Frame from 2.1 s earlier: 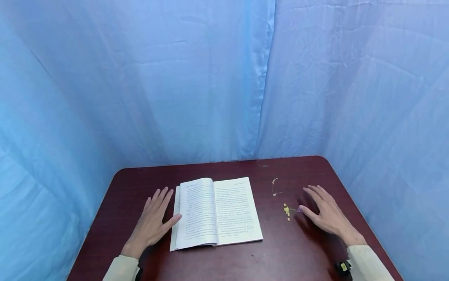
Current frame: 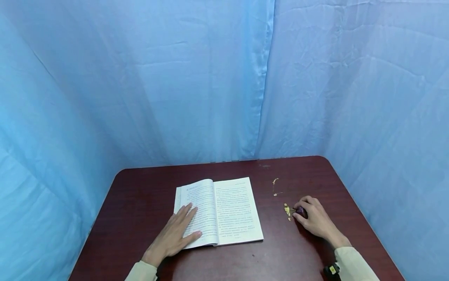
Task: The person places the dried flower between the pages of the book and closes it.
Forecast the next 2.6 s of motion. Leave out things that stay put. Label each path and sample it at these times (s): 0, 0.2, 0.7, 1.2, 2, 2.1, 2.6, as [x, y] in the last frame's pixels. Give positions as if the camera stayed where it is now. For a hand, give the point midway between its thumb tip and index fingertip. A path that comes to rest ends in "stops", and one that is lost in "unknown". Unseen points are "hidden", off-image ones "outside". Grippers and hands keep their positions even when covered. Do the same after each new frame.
yellow dried flower sprig: [288, 211] [288, 211] [289, 211] [291, 209] [286, 196] [283, 196] [259, 195]
right hand: [296, 211] [296, 212] [297, 213] [299, 212] [292, 203] [289, 202] [265, 201]

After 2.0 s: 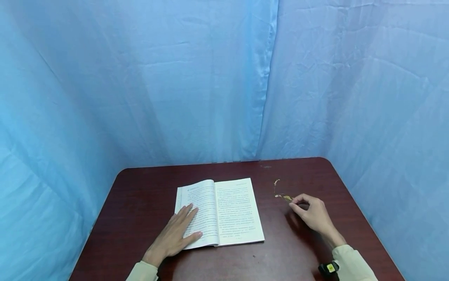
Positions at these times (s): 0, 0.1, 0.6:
yellow dried flower sprig: [287, 197] [285, 197] [260, 196]
right hand: [293, 204] [290, 203] [266, 202]

